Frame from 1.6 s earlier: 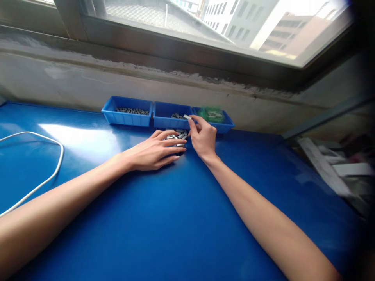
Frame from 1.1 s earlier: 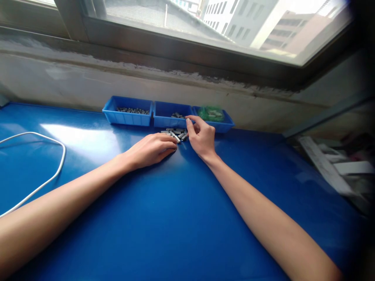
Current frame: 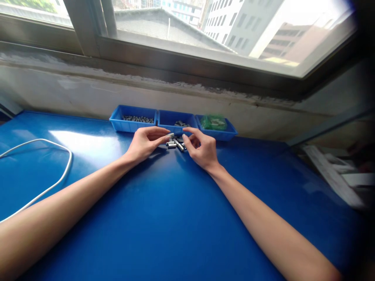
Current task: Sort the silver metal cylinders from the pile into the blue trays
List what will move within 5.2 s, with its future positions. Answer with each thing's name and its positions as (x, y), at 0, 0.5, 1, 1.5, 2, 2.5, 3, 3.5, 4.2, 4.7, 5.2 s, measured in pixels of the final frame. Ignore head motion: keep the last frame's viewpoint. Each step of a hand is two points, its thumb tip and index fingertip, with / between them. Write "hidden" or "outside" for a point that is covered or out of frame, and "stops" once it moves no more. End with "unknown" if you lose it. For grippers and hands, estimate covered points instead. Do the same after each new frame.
silver metal cylinder: (171, 135) (183, 129) hidden hidden hidden hidden hidden hidden hidden hidden hidden
silver metal cylinder: hidden hidden hidden (176, 145) (171, 139) (183, 129) hidden hidden hidden hidden hidden
left hand: (174, 139)/(170, 133) (175, 140)/(175, 138) (179, 157)/(184, 155) (177, 148)/(179, 144) (174, 135)/(172, 132) (175, 136)/(174, 136) (173, 149)/(173, 146) (177, 147)/(174, 146) (178, 141)/(173, 139) (176, 138)/(172, 137) (172, 145)/(172, 144)
right hand: (183, 137)/(182, 131) (186, 133)/(185, 130) (192, 127)/(190, 125) (189, 131)/(186, 131) (176, 146)/(174, 136) (185, 134)/(185, 130) (191, 130)/(190, 126) (192, 129)/(191, 126) (178, 144)/(175, 137) (179, 141)/(177, 136) (193, 128)/(189, 126)

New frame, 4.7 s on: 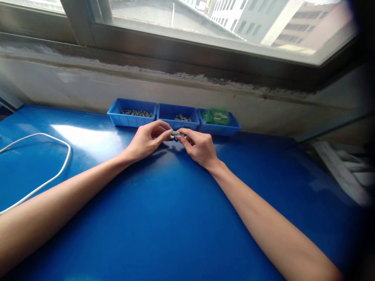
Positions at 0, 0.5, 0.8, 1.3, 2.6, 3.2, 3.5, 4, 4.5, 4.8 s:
silver metal cylinder: hidden hidden hidden hidden (169, 138) (171, 135) (173, 138) (191, 120) hidden hidden
left hand: (175, 133)/(172, 132) (171, 141)/(172, 139) (172, 141)/(170, 140) (174, 131)/(170, 133) (169, 138)/(171, 137) (174, 133)/(172, 129) (174, 135)/(173, 131) (177, 144)/(182, 137) (174, 145)/(181, 136) (172, 143)/(177, 137)
right hand: (178, 136)/(177, 131) (193, 123)/(190, 121) (190, 125)/(187, 126) (185, 130)/(182, 129) (192, 124)/(191, 121) (176, 141)/(176, 130) (174, 142)/(171, 136) (195, 122)/(194, 121) (181, 139)/(184, 135) (179, 141)/(178, 134)

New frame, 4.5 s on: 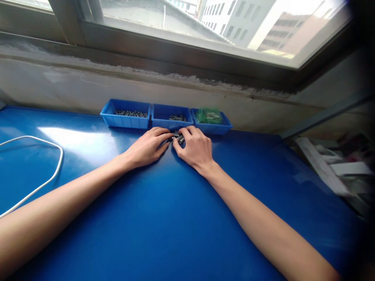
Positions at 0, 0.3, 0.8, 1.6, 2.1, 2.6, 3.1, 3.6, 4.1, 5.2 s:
silver metal cylinder: hidden hidden (179, 144) (178, 136) (187, 116) hidden hidden hidden hidden hidden
silver metal cylinder: hidden hidden hidden hidden hidden hidden (175, 148) (169, 133) (181, 122) hidden
left hand: (169, 144)/(176, 136) (167, 142)/(172, 137) (167, 142)/(169, 135) (166, 142)/(169, 135) (173, 150)/(180, 141) (173, 151)/(172, 150) (174, 150)/(174, 148) (172, 135)/(168, 133) (171, 137)/(171, 134) (169, 131)/(167, 128)
right hand: (176, 138)/(178, 134) (174, 140)/(173, 133) (172, 142)/(172, 135) (180, 138)/(175, 132) (190, 120)/(187, 120) (185, 130)/(178, 129) (183, 132)/(176, 132) (179, 136)/(174, 128) (183, 127)/(182, 124) (177, 135)/(174, 129)

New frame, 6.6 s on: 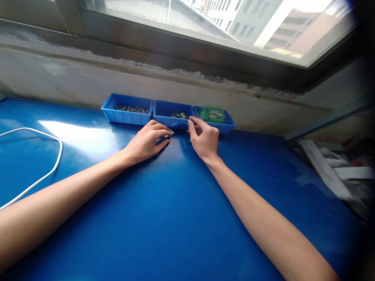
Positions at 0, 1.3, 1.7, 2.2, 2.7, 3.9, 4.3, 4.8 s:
silver metal cylinder: hidden (163, 130) (170, 133) (187, 116) hidden hidden hidden hidden
silver metal cylinder: hidden hidden hidden hidden (167, 137) (183, 121) (187, 117) hidden
left hand: (170, 140)/(174, 137) (168, 129)/(169, 122) (171, 134)/(172, 118) (169, 138)/(174, 133) (169, 139)/(173, 135) (169, 130)/(172, 127) (167, 137)/(172, 133) (170, 140)/(177, 136)
right hand: (190, 120)/(188, 117) (180, 131)/(176, 127) (170, 141)/(169, 134) (190, 121)/(189, 117) (187, 124)/(183, 120) (185, 124)/(184, 121) (191, 120)/(188, 116) (186, 126)/(184, 111)

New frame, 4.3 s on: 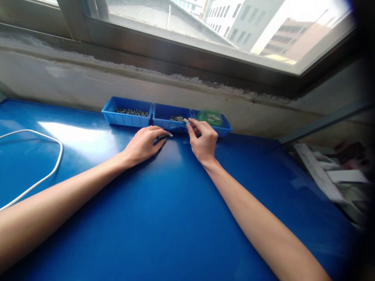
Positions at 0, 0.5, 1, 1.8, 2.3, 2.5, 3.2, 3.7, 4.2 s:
silver metal cylinder: hidden (172, 140) (168, 141) (176, 125) hidden hidden hidden hidden hidden
silver metal cylinder: hidden hidden hidden (163, 135) (164, 133) (163, 130) (162, 133) (179, 119) hidden
left hand: (165, 139)/(171, 136) (169, 142)/(175, 139) (170, 141)/(173, 139) (164, 132)/(164, 132) (166, 133)/(166, 131) (167, 128)/(163, 127) (164, 123)/(162, 126) (165, 125)/(164, 130) (158, 127)/(164, 118)
right hand: (190, 123)/(187, 120) (184, 129)/(182, 115) (181, 133)/(178, 122) (177, 129)/(177, 125) (179, 121)/(179, 119) (171, 132)/(169, 124) (162, 137)/(162, 133) (186, 119)/(184, 117) (176, 127)/(178, 120)

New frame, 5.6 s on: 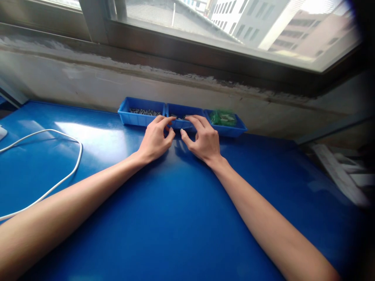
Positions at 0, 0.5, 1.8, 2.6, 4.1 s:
blue plastic tray of long cylinders: (185, 116) (187, 117) (187, 117) (187, 118) (187, 125)
left hand: (171, 129)/(178, 119) (173, 135)/(164, 140) (176, 140)/(169, 145) (175, 134)/(182, 121) (178, 138)/(178, 139)
right hand: (184, 131)/(185, 120) (184, 141)/(195, 150) (186, 137)/(193, 146) (192, 130)/(192, 127) (202, 115)/(200, 109)

